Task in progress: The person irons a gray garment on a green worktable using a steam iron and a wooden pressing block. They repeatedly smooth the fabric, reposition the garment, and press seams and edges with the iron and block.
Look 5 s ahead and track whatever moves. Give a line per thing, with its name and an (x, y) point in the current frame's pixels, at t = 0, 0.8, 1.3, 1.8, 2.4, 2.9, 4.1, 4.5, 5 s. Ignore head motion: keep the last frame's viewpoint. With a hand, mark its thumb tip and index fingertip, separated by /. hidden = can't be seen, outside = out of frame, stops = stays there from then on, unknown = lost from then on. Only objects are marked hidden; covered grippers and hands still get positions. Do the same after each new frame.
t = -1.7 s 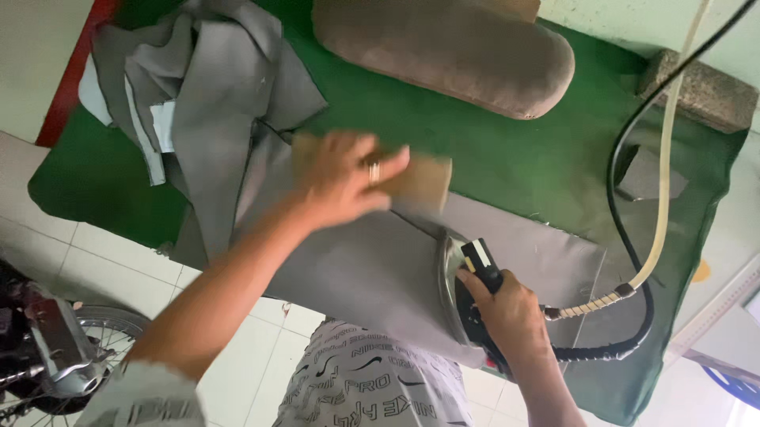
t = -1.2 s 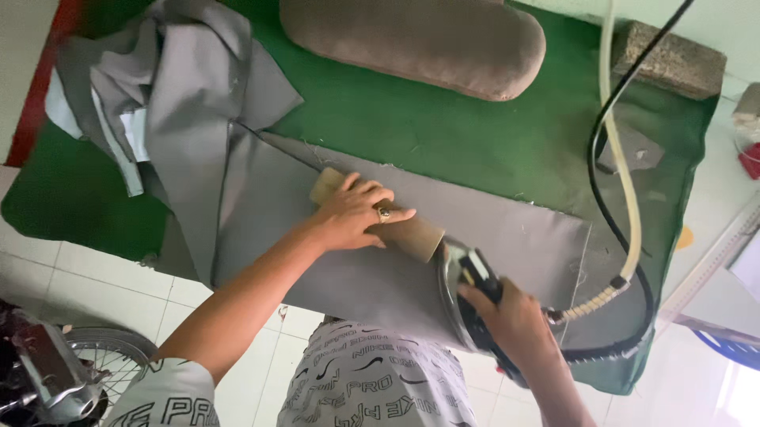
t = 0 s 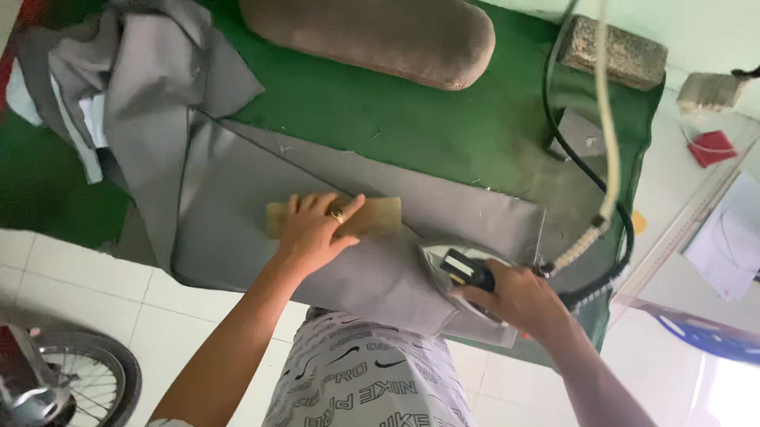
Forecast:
steam iron with black handle: (475, 282) (457, 246) (482, 264) (444, 293) (494, 308) (585, 199) (516, 184) stops
wooden pressing block: (335, 218) (305, 218) (381, 289) (287, 201) (370, 281) (389, 223) (339, 269) (209, 243) (353, 221)
left hand: (356, 242)/(363, 201) (333, 227)/(318, 188) (387, 309)/(418, 282) (331, 201)/(317, 160) (380, 307)/(402, 276) (383, 245)/(399, 211) (337, 237)/(334, 211) (191, 224)/(185, 198) (310, 242)/(297, 205)
right hand: (456, 288)/(484, 285) (436, 248)/(467, 235) (456, 249)/(490, 251) (434, 278)/(458, 279) (480, 289)/(507, 294) (626, 138)/(613, 160) (371, 283)/(375, 243) (273, 272)/(260, 244) (387, 259)/(396, 229)

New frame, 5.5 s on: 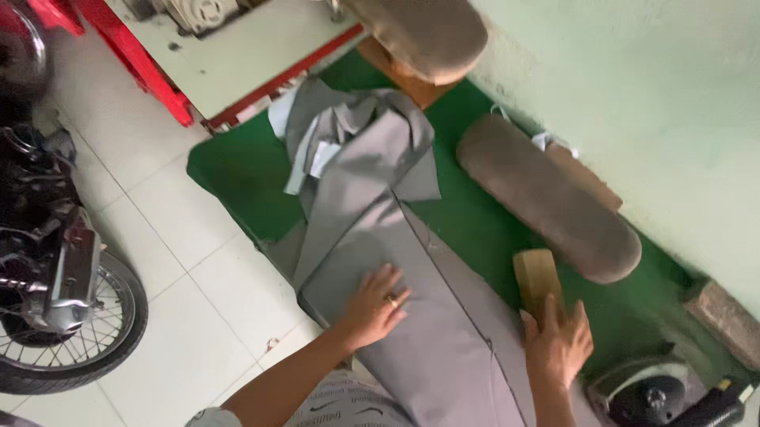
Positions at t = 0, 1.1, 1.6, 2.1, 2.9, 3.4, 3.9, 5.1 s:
wooden pressing block: (541, 297) (554, 316) stops
gray garment piece with white interfacing: (380, 255) (389, 286) (473, 258) (445, 236) (397, 268) (391, 269) (405, 283) (466, 319)
left hand: (405, 312)/(408, 290) (473, 356)/(481, 352) (518, 244)/(509, 234) (439, 176)/(428, 172) (352, 305)/(352, 287) (335, 302)/(345, 293) (366, 334)/(365, 309) (444, 367)/(442, 357)
right hand: (526, 313)/(552, 296) outside (692, 325)/(691, 329) (620, 220)/(611, 222) (432, 394)/(425, 380) (418, 398)/(410, 385) (471, 422)/(468, 403) unknown

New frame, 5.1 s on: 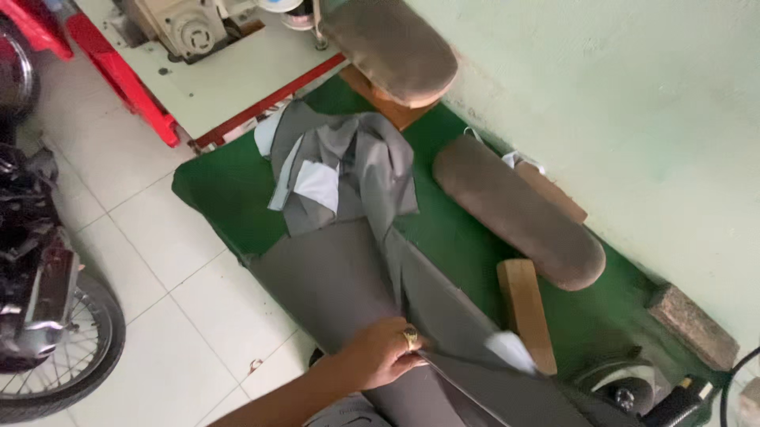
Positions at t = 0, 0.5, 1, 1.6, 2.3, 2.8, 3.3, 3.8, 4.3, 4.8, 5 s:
wooden pressing block: (526, 314) (526, 314) (526, 314) (526, 314) (526, 314) (526, 314) (526, 314) (531, 313) (562, 310) stops
gray garment piece with white interfacing: (445, 320) (532, 235) (540, 210) stops
gray garment piece with gathered seam: (318, 172) (318, 172) (333, 159) (384, 177) (410, 309) (384, 283) (420, 280) (407, 287) (404, 289) (411, 305) (419, 312)
left hand: (424, 363)/(421, 353) (540, 117)/(534, 131) (355, 183)/(353, 171) (387, 202)/(389, 188) (333, 351)/(328, 351) (314, 256)/(329, 251) (570, 285)/(520, 283) (341, 333)/(334, 333) (365, 282)/(348, 295) (375, 353)/(376, 399) (396, 326)/(407, 334)

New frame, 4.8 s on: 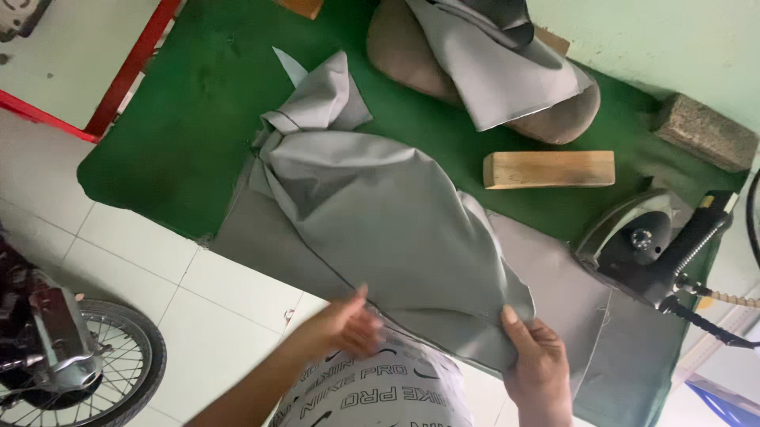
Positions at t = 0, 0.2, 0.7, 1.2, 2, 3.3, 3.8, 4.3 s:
gray garment piece with gathered seam: (386, 225) (395, 231) (410, 131) (389, 204) stops
left hand: (364, 288)/(380, 328) (376, 254)/(392, 256) (280, 93)/(264, 58) (306, 218)/(304, 218) (303, 165)/(287, 155) (416, 246)/(421, 207) (412, 241)/(415, 208) (423, 288)/(436, 250)
right hand: (507, 311)/(497, 327) (539, 319)/(537, 338) (574, 213)/(569, 245) (490, 291)/(488, 300) (379, 296)/(391, 254) (468, 261)/(508, 243) (476, 268)/(522, 248) (463, 290)/(500, 270)

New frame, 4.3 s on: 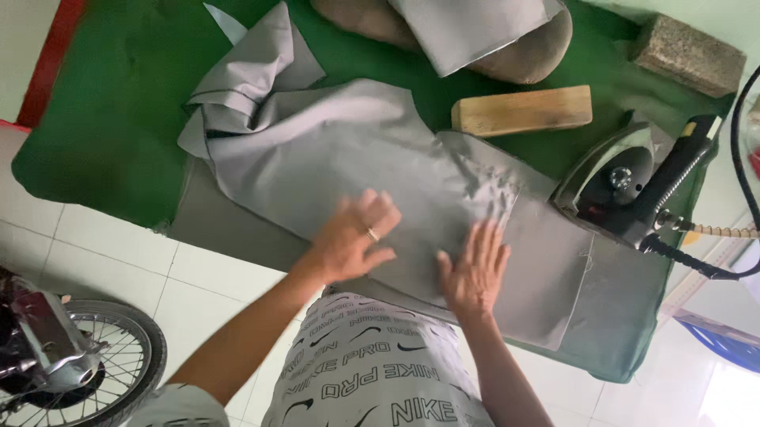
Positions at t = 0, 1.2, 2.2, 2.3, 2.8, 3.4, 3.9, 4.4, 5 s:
steam iron with black handle: (627, 185) (592, 268) (309, 234) (300, 228) (406, 260) (420, 281) (383, 273) (342, 258) (476, 274)
left hand: (395, 253)/(403, 211) (359, 258)/(349, 236) (251, 179)/(252, 159) (233, 170)/(248, 151) (312, 203)/(294, 168) (324, 214)/(293, 167) (317, 205)/(294, 168) (280, 190)/(278, 165) (405, 313)/(405, 273)
right hand: (437, 251)/(475, 226) (576, 240)/(590, 268) (260, 231)/(316, 224) (248, 226)/(300, 217) (371, 263)/(416, 249) (393, 298)/(432, 282) (350, 282)/(392, 268) (307, 266)/(343, 258) (451, 277)/(487, 270)

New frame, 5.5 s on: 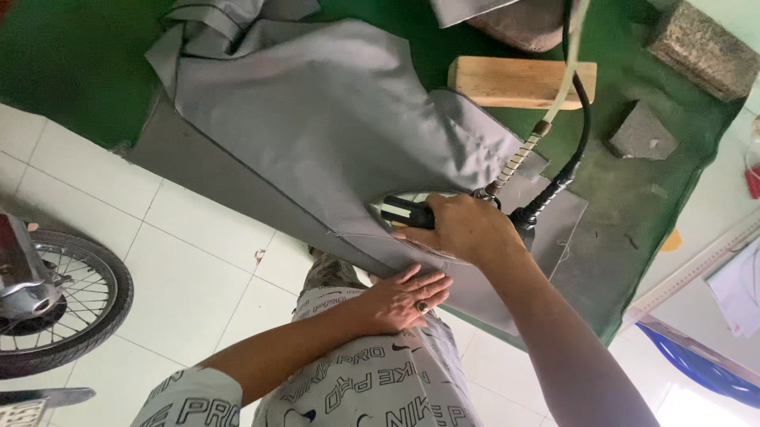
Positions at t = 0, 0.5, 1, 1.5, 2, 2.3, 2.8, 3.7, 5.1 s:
steam iron with black handle: (433, 223) (446, 297) (425, 300) (409, 269) (379, 259) (365, 243) (427, 251) (462, 252) (304, 177)
wooden pressing block: (522, 83) (522, 83) (522, 83) (522, 83) (522, 83) (522, 83) (524, 87) (349, 227) (247, 109)
left hand: (426, 325)/(448, 293) (345, 259)/(346, 247) (327, 207)/(324, 161) (323, 197)/(315, 150) (315, 189)/(304, 142) (317, 160)/(305, 124) (518, 98)/(553, 61) (356, 251)/(379, 230) (252, 139)/(234, 91)
right hand: (402, 235)/(434, 218) (411, 319)/(447, 313) (388, 319)/(425, 312) (372, 277)/(416, 280) (339, 271)/(383, 275) (322, 253)/(367, 259) (390, 266)/(423, 262) (435, 251)/(466, 261) (253, 172)/(297, 179)

